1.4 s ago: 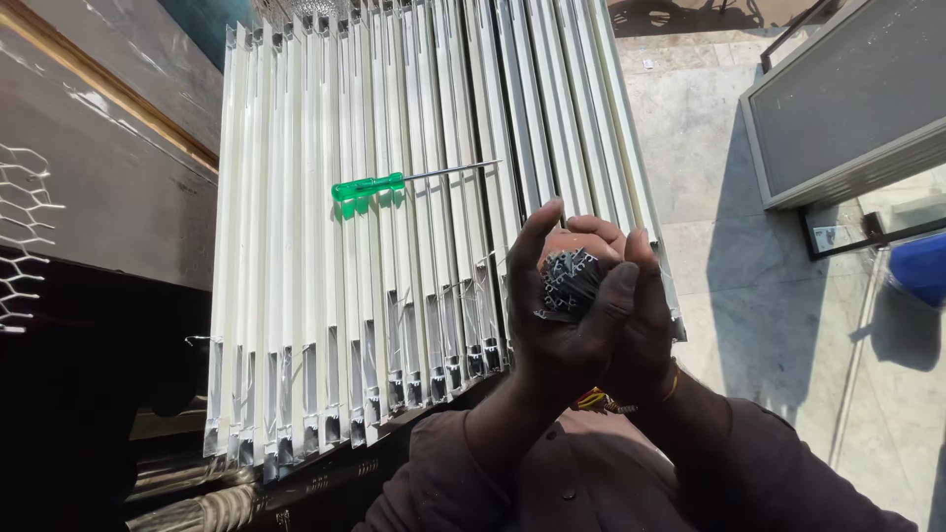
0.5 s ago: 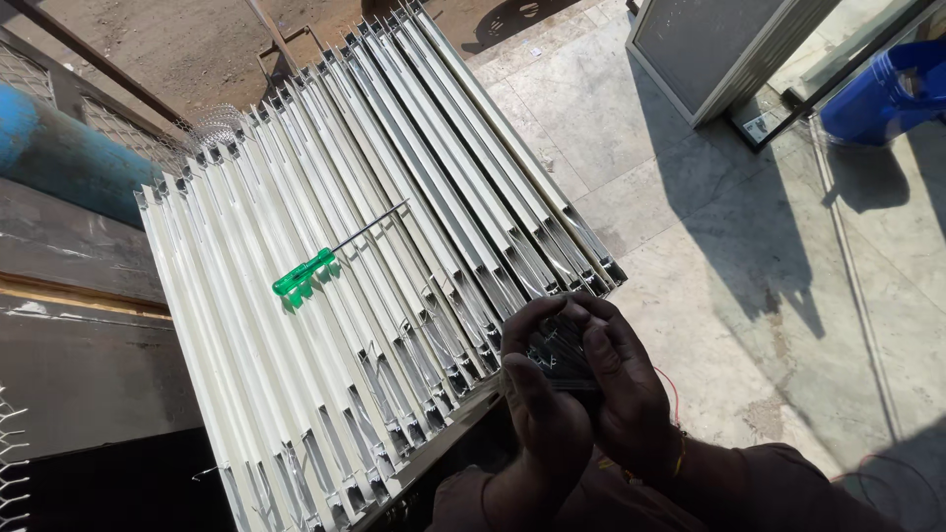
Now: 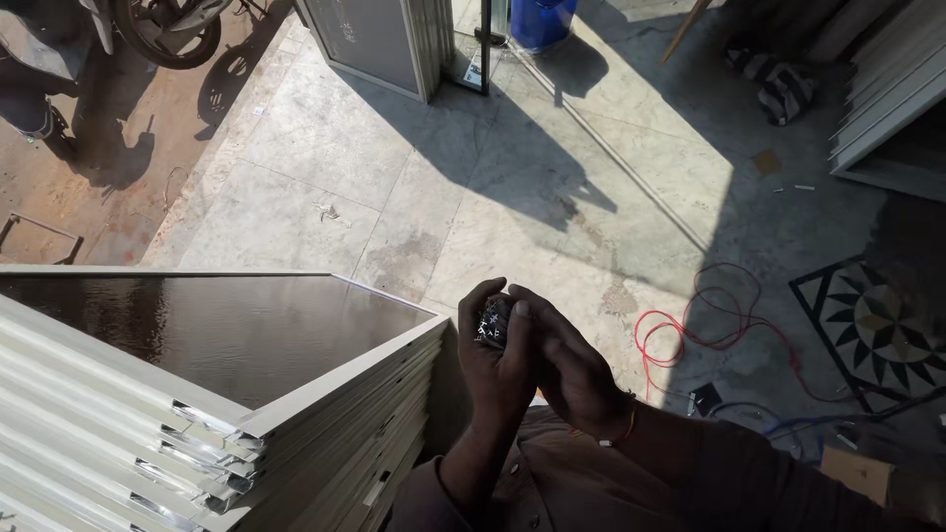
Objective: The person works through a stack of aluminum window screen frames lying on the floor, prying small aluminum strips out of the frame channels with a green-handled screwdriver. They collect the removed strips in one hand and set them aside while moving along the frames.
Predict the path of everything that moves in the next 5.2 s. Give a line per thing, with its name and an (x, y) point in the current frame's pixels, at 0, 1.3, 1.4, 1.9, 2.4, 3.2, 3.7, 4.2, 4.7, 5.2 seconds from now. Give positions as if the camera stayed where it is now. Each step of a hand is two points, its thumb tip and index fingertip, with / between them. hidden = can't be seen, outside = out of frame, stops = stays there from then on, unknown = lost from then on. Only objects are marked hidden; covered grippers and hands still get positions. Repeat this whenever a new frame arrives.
bundle of short aluminum strips: (494, 322) (892, 217) (930, 212) outside outside outside hidden hidden hidden hidden
left hand: (520, 307)/(502, 281) outside/(927, 223) outside outside outside outside outside outside outside outside
right hand: (542, 336)/(514, 293) (849, 220)/(833, 220) (881, 223)/(898, 197) outside outside outside outside outside outside outside

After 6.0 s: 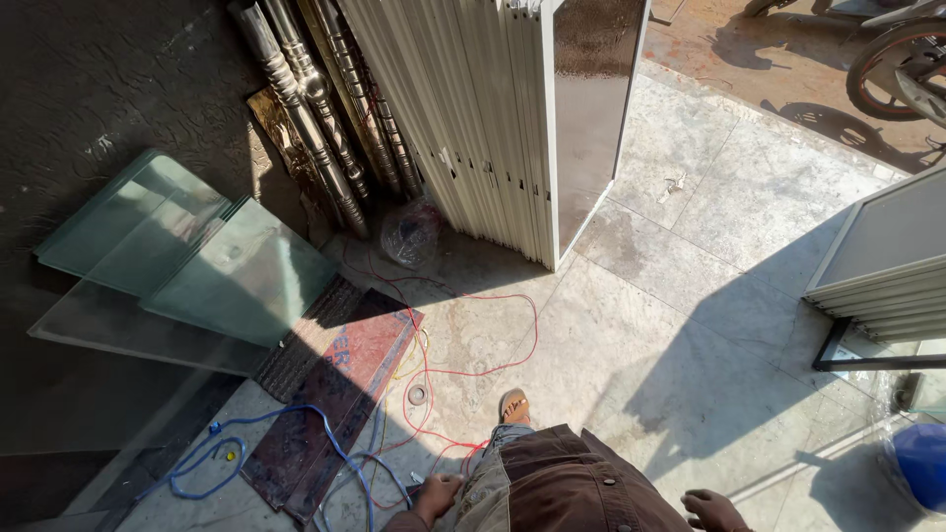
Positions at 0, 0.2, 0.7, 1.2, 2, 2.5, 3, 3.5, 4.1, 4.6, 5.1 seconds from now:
left hand: (485, 451)/(474, 462) (472, 281)/(464, 289) (515, 100)/(506, 97) (531, 12)/outside outside outside outside outside outside outside outside
right hand: (657, 464)/(658, 464) (666, 365)/(664, 378) (677, 20)/(669, 25) outside outside outside outside outside outside outside outside

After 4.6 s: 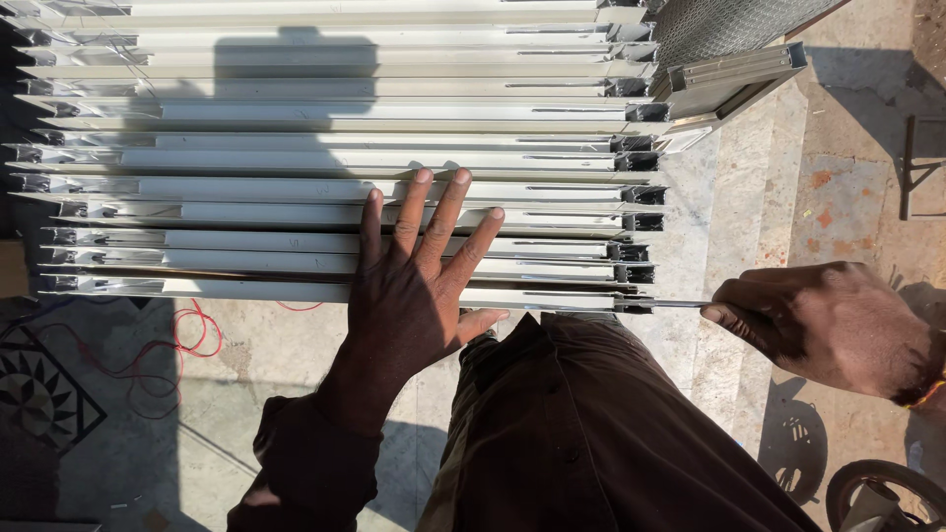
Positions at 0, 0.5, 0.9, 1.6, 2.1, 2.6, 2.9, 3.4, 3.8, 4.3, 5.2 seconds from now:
green-handled screwdriver: (709, 304) (695, 315) (712, 269) (748, 272) (735, 273) (713, 289) (643, 279) (745, 248) (711, 262) (704, 263) (757, 234)
left hand: (508, 318)/(499, 213) (518, 319)/(510, 214) (526, 319)/(511, 209) (510, 296)/(514, 214) (528, 318)/(513, 214) (535, 323)/(516, 213) (531, 316)/(514, 214) (484, 315)/(501, 236) (485, 314)/(499, 235) (493, 312)/(507, 227) (477, 312)/(456, 214)
right hand: (717, 329)/(722, 304) (696, 332)/(698, 315) (721, 290)/(748, 282) (748, 301)/(782, 280) (745, 307)/(778, 283) (712, 310)/(721, 298) (642, 302)/(649, 281) (745, 275)/(789, 266) (735, 290)/(730, 262) (694, 279)/(705, 271) (763, 257)/(784, 248)

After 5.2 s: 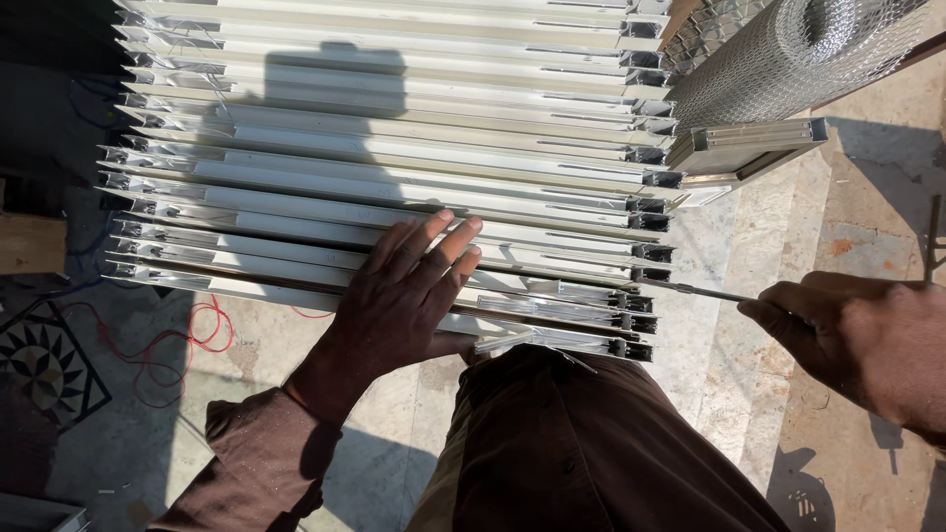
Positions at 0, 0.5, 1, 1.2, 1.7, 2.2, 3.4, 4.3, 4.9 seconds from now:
green-handled screwdriver: (749, 301) (731, 283) (728, 291) (724, 295) (615, 261) (749, 257) (687, 249) (726, 216) (728, 237)
left hand: (484, 342)/(475, 252) (490, 341)/(466, 246) (487, 343)/(468, 247) (494, 341)/(470, 247) (498, 353)/(467, 246) (505, 346)/(468, 225) (487, 332)/(475, 225) (457, 222)/(456, 197) (462, 219)/(458, 202)
right hand: (757, 323)/(779, 316) (745, 302)/(794, 291) (745, 312)/(759, 292) (721, 312)/(739, 299) (624, 275)/(651, 261) (772, 289)/(813, 266) (680, 267)/(704, 258) (771, 242)/(824, 219) (745, 257)/(766, 242)

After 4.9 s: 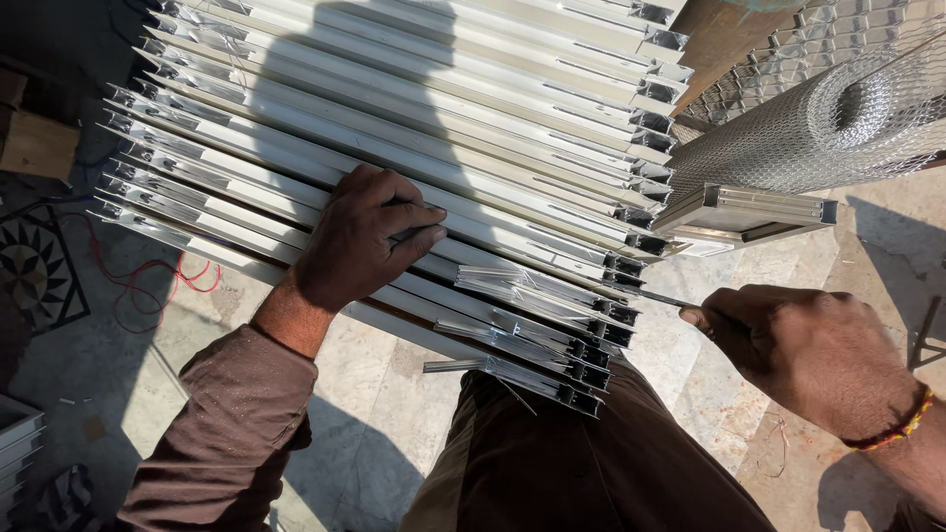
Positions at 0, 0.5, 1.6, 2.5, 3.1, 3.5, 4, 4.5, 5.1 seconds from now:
green-handled screwdriver: (695, 309) (702, 307) (582, 256) (689, 279) (683, 297) (680, 274) (649, 245) (736, 209) (704, 236)
left hand: (441, 236)/(439, 220) (439, 236)/(439, 221) (436, 234)/(440, 220) (453, 250)/(463, 207) (459, 231)/(460, 213) (458, 228)/(460, 213) (457, 220)/(465, 202) (457, 173)/(453, 160) (452, 184)/(440, 167)
right hand: (705, 334)/(730, 323) (728, 339)/(791, 339) (597, 279)/(631, 267) (715, 304)/(762, 287) (677, 307)/(689, 305) (675, 289)/(694, 284) (639, 262)/(673, 267) (763, 231)/(758, 206) (744, 261)/(729, 240)

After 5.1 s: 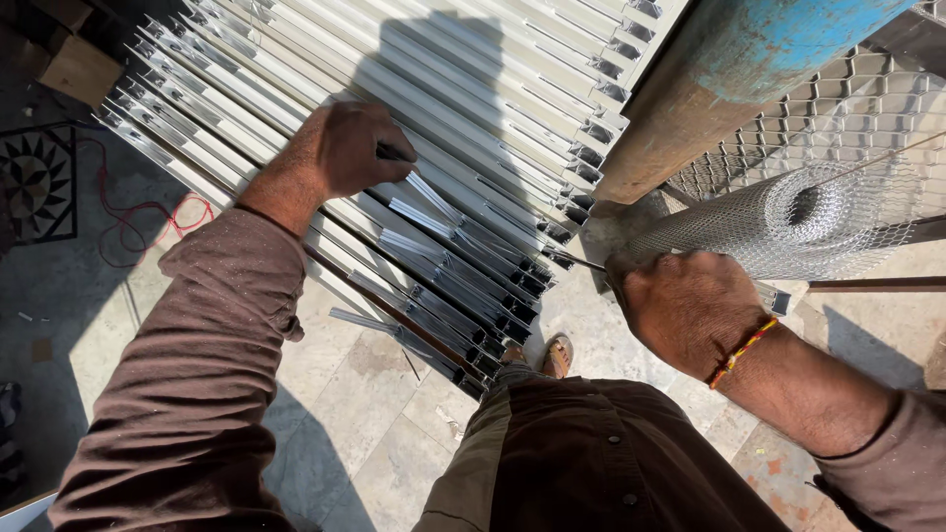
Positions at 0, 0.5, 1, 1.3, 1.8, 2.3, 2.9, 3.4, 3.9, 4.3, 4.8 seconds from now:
green-handled screwdriver: (609, 270) (623, 280) (624, 301) (617, 315) (598, 288) (653, 263) (622, 282) (613, 287) (544, 227) (521, 198) (651, 237)
left hand: (411, 175)/(404, 160) (418, 179)/(406, 161) (418, 190)/(402, 175) (418, 187)/(403, 173) (423, 184)/(406, 172) (428, 167)/(416, 142) (428, 165)/(416, 150) (428, 167)/(414, 154) (429, 161)/(419, 147) (430, 158)/(420, 137) (436, 169)/(431, 112)
right hand: (635, 297)/(631, 280) (634, 300)/(612, 273) (635, 320)/(603, 287) (625, 332)/(604, 306) (603, 302)/(576, 272) (664, 283)/(641, 254) (626, 291)/(611, 282) (625, 300)/(602, 279) (548, 236)/(524, 243) (529, 212)/(526, 203) (684, 263)/(641, 219)

